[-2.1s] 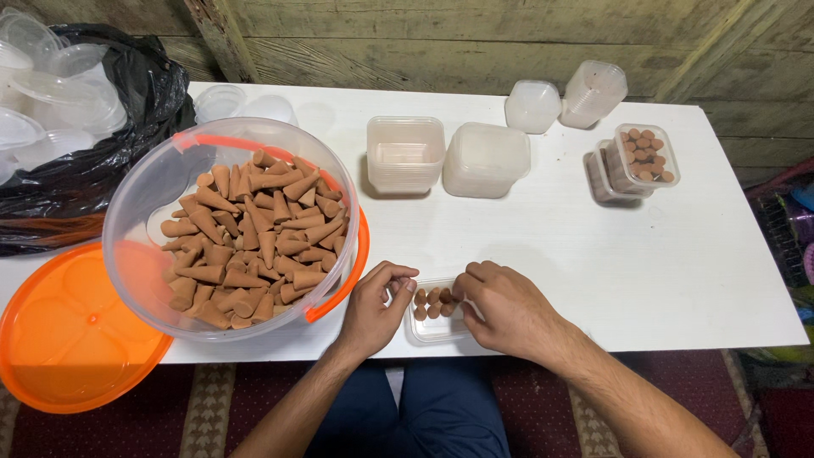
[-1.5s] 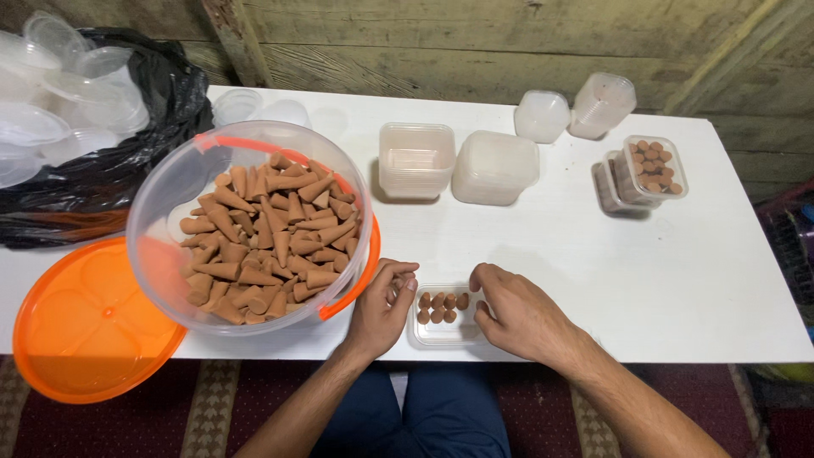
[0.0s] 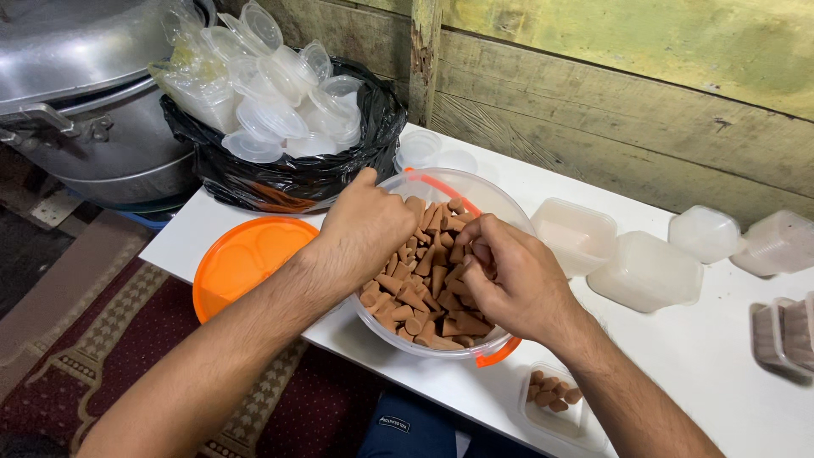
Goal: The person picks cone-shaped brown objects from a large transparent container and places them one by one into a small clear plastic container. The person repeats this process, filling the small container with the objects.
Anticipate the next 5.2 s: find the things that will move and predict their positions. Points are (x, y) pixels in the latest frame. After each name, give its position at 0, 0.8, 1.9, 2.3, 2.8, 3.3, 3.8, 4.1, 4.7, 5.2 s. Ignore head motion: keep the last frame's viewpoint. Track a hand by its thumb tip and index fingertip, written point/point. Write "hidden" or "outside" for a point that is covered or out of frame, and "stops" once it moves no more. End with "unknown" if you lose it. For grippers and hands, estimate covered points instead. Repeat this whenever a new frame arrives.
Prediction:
brown incense cone: hidden hidden hidden hidden hidden (618, 368) (598, 419) (581, 415) stops
left hand: (386, 226)/(398, 223) (392, 233)/(407, 192) (389, 289)/(398, 267) (396, 282)/(396, 248) (470, 288)/(514, 215) (643, 411)/(660, 353) (554, 362)/(565, 351) (539, 359)/(548, 350) (541, 366)/(549, 358) (542, 369)/(550, 361)
right hand: (470, 263)/(466, 247) (473, 266)/(466, 246) (460, 272)/(467, 263) (467, 272)/(468, 260) (496, 302)/(487, 277) (636, 376)/(628, 370) (614, 425)/(607, 418) (594, 423)/(587, 415) (591, 423)/(581, 410) (589, 420)/(581, 406)

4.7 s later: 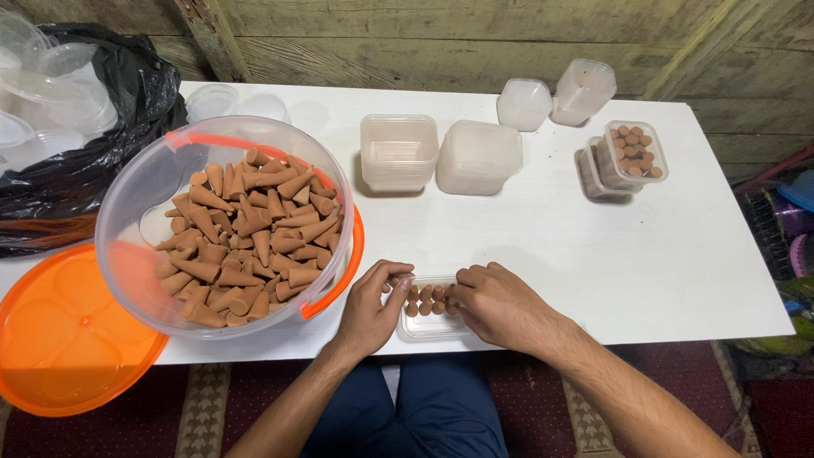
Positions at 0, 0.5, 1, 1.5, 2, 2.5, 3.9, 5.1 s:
brown incense cone: hidden hidden hidden hidden hidden hidden (383, 259) (429, 293)
left hand: (406, 281)/(412, 270) (408, 284)/(413, 273) (407, 282)/(412, 272) (398, 284)/(396, 265) (339, 369)/(348, 345) (185, 210)/(191, 198) (378, 271)/(363, 261) (441, 302)/(435, 290)
right hand: (463, 310)/(454, 302) (461, 308)/(453, 300) (460, 311)/(452, 302) (448, 309)/(443, 297) (322, 232)/(314, 224) (238, 176)/(213, 164) (407, 278)/(415, 251) (466, 300)/(467, 287)

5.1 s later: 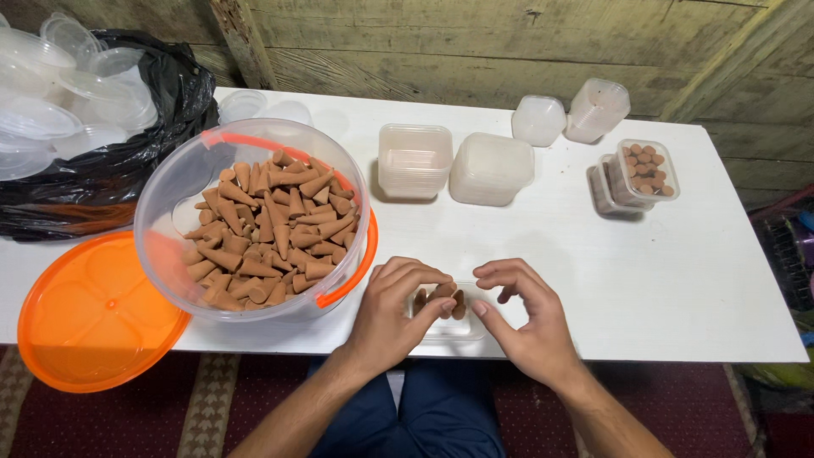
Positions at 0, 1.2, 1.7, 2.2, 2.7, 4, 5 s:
brown incense cone: (441, 293) (425, 325) (423, 326) stops
left hand: (453, 302)/(447, 290) (421, 349)/(416, 284) (421, 341)/(418, 284) (420, 340)/(417, 285) (429, 355)/(418, 276) (244, 227)/(245, 206) (247, 223)/(238, 206)
right hand: (476, 301)/(478, 289) (439, 326)/(434, 321) (428, 325)/(426, 321) (427, 326)/(424, 321) (438, 319)/(426, 312) (300, 148)/(265, 114) (308, 153)/(284, 107)

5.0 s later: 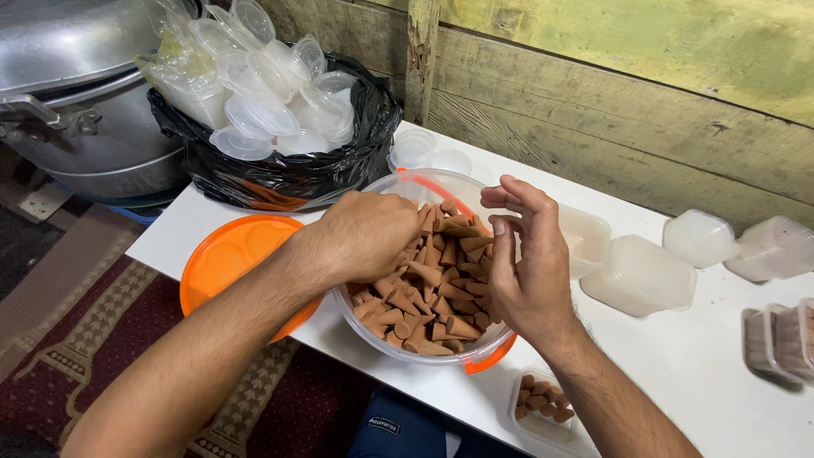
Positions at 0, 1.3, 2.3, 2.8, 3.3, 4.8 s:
brown incense cone: hidden (440, 251) (600, 324) (589, 404) (560, 417) (532, 420)
left hand: (406, 256)/(402, 237) (432, 251)/(422, 243) (558, 355)/(557, 343) (574, 405)/(583, 404) (532, 419)/(535, 362) (522, 439)/(541, 363)
right hand: (505, 223)/(507, 180) (470, 246)/(472, 216) (587, 337)/(603, 317) (600, 423)/(596, 404) (580, 428)/(566, 413) (538, 426)/(539, 420)

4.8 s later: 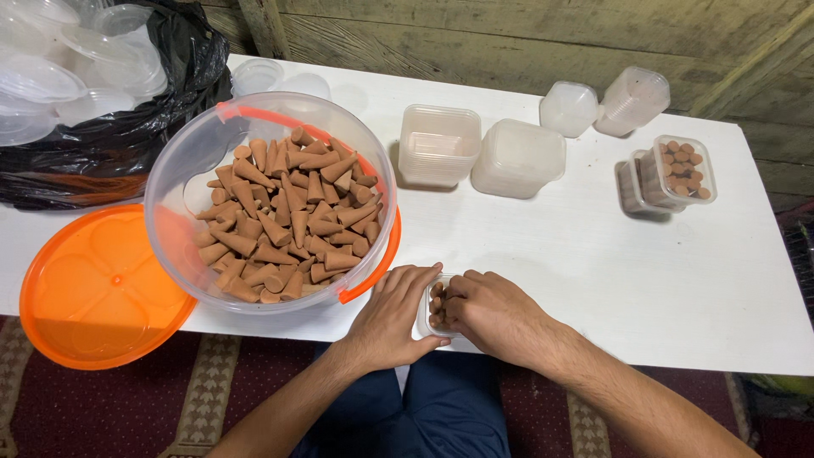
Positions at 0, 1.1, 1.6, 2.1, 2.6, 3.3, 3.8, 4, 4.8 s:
left hand: (442, 341)/(442, 267) (438, 338)/(442, 267) (435, 337)/(442, 267) (450, 374)/(436, 269) (384, 392)/(400, 359) (320, 228)/(320, 217) (307, 208)/(317, 182) (300, 216)/(316, 193) (301, 219)/(309, 200)
right hand: (453, 324)/(454, 318) (449, 325)/(446, 322) (447, 325)/(448, 322) (470, 313)/(469, 307) (408, 254)/(399, 247) (347, 152)/(329, 124) (347, 157)/(329, 124) stops

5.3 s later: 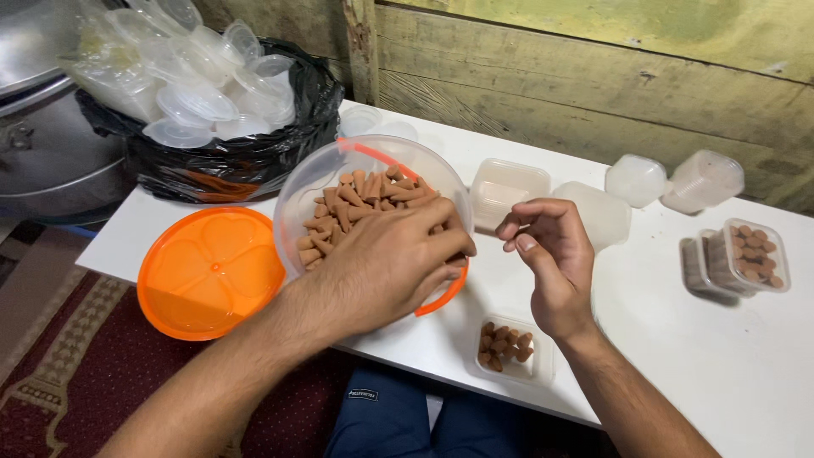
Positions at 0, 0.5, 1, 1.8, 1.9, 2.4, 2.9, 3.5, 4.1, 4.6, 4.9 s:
brown incense cone: (457, 262) (543, 335) (537, 333) (514, 362) (511, 362) stops
left hand: (458, 273)/(454, 257) (529, 335)/(534, 332) (528, 345)/(536, 328) (487, 377)/(507, 308) (488, 377)/(508, 308) (486, 375)/(508, 306) (486, 374)/(508, 307) (485, 374)/(509, 306) (494, 402)/(502, 301) (444, 385)/(452, 342) (329, 243)/(334, 220)
right hand: (522, 236)/(518, 208) (552, 346)/(545, 333) (549, 345)/(543, 330) (521, 365)/(516, 363) (519, 364)/(516, 363) (514, 364)/(513, 362) (517, 364)/(514, 365) (518, 363)/(516, 366) (524, 350)/(518, 345) (459, 239)/(457, 222) (415, 196)/(406, 177)

